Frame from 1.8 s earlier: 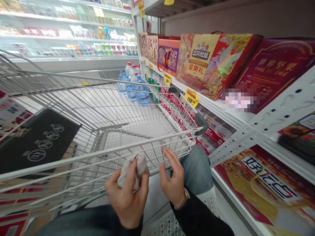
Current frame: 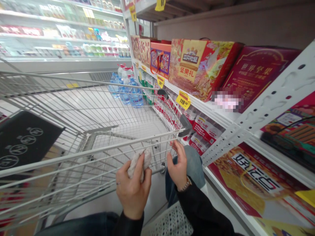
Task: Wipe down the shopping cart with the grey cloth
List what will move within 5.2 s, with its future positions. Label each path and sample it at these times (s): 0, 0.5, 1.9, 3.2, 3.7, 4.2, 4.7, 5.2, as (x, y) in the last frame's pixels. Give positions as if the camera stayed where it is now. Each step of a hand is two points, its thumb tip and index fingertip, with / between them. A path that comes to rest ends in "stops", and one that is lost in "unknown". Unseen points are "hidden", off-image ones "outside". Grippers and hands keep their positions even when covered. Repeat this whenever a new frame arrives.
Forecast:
grey cloth: (140, 164) (141, 163) (144, 162) (155, 159) (158, 158) (163, 156) (164, 156) (165, 155)
metal wire shopping cart: (92, 134) (89, 134) (85, 135) stops
left hand: (145, 167)/(142, 156) (145, 168)/(143, 157) (147, 169)/(145, 157) (157, 166)/(159, 155) (158, 166)/(160, 155) (162, 165)/(164, 153) (165, 164)/(167, 153) (166, 164)/(169, 152)
right hand: (171, 153)/(174, 141) (167, 157)/(169, 144) (168, 156)/(173, 143) (174, 156)/(173, 143) (173, 157)/(172, 143) (174, 156)/(173, 143) (174, 155)/(173, 144) (178, 153)/(174, 144)

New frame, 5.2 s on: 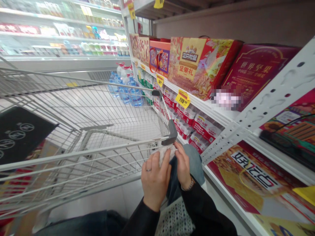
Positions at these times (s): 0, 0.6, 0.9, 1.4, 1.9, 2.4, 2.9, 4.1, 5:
grey cloth: (165, 153) (167, 153) (169, 152) (167, 160) (145, 155) (134, 161) (124, 164) (125, 162) (136, 150)
metal wire shopping cart: (85, 132) (85, 133) (86, 133) (87, 133) (84, 134) (83, 136) (85, 135) (92, 134) (94, 132)
left hand: (165, 163)/(168, 151) (170, 162)/(172, 150) (172, 162)/(172, 149) (167, 166)/(169, 155) (149, 163)/(148, 150) (140, 165)/(135, 152) (134, 165)/(126, 153) (133, 164)/(124, 151) (144, 154)/(136, 140)
right hand: (178, 151)/(173, 143) (180, 150)/(174, 142) (181, 149)/(174, 142) (178, 148)/(172, 141) (164, 153)/(171, 143) (165, 152)/(171, 142) (167, 150)/(171, 142) (177, 143)/(181, 135) (152, 147)/(156, 136)

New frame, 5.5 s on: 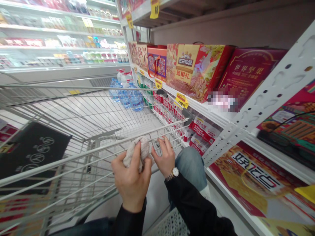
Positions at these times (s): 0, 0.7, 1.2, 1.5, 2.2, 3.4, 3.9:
grey cloth: (137, 152) (129, 157) (114, 165) (107, 172) (85, 185) (13, 230) (19, 224)
metal wire shopping cart: (96, 137) (96, 139) (88, 145) (92, 147) (92, 147) (89, 151) (91, 150)
left hand: (145, 157)/(138, 143) (136, 162)/(128, 147) (125, 167)/(113, 154) (116, 175)/(101, 163) (100, 183)/(77, 177) (45, 216)/outside (51, 215)/(2, 216)
right hand: (154, 148)/(157, 139) (157, 147)/(160, 138) (159, 146)/(162, 138) (162, 147)/(165, 138) (163, 146)/(167, 138) (165, 147)/(170, 138) (166, 147)/(171, 138)

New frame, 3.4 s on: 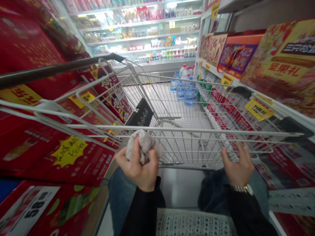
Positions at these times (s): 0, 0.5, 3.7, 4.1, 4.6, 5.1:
grey cloth: (141, 146) (144, 144) (168, 143) (174, 143) (184, 145) (201, 146)
metal wire shopping cart: (161, 123) (162, 122) (172, 116) (173, 117) (175, 116) (179, 116)
left hand: (149, 148)/(138, 137) (152, 149)/(142, 136) (177, 150)/(170, 134) (180, 147)/(173, 133) (190, 149)/(186, 135) (205, 151)/(205, 137)
right hand: (224, 148)/(234, 142) (225, 149)/(235, 143) (230, 147)/(237, 141) (230, 148)/(236, 141) (229, 149)/(234, 143) (227, 149)/(232, 143)

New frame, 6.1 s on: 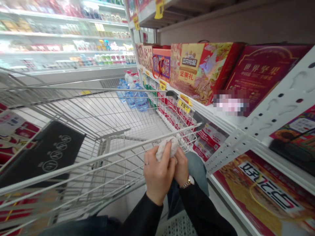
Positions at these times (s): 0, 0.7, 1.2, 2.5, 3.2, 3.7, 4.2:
grey cloth: (167, 149) (153, 152) (146, 157) (151, 160) (143, 158) (114, 158) (107, 161)
metal wire shopping cart: (107, 137) (106, 137) (105, 136) (101, 131) (102, 130) (105, 129) (113, 127)
left hand: (168, 156)/(169, 143) (159, 156)/(155, 144) (154, 161)/(150, 148) (156, 167)/(154, 154) (150, 164)/(145, 151) (124, 160)/(112, 148) (120, 162)/(101, 151)
right hand: (170, 155)/(168, 146) (176, 144)/(193, 132) (178, 147)/(189, 137) (165, 159)/(169, 155) (167, 156)/(168, 158) (172, 150)/(176, 153) (181, 150)/(186, 153)

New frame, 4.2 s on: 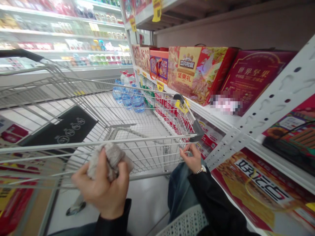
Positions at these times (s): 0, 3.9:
grey cloth: (109, 161) outside
metal wire shopping cart: (112, 128) (102, 145)
left hand: (121, 162)/(103, 151) outside
right hand: (181, 149)/(185, 153) (158, 154)/(171, 139)

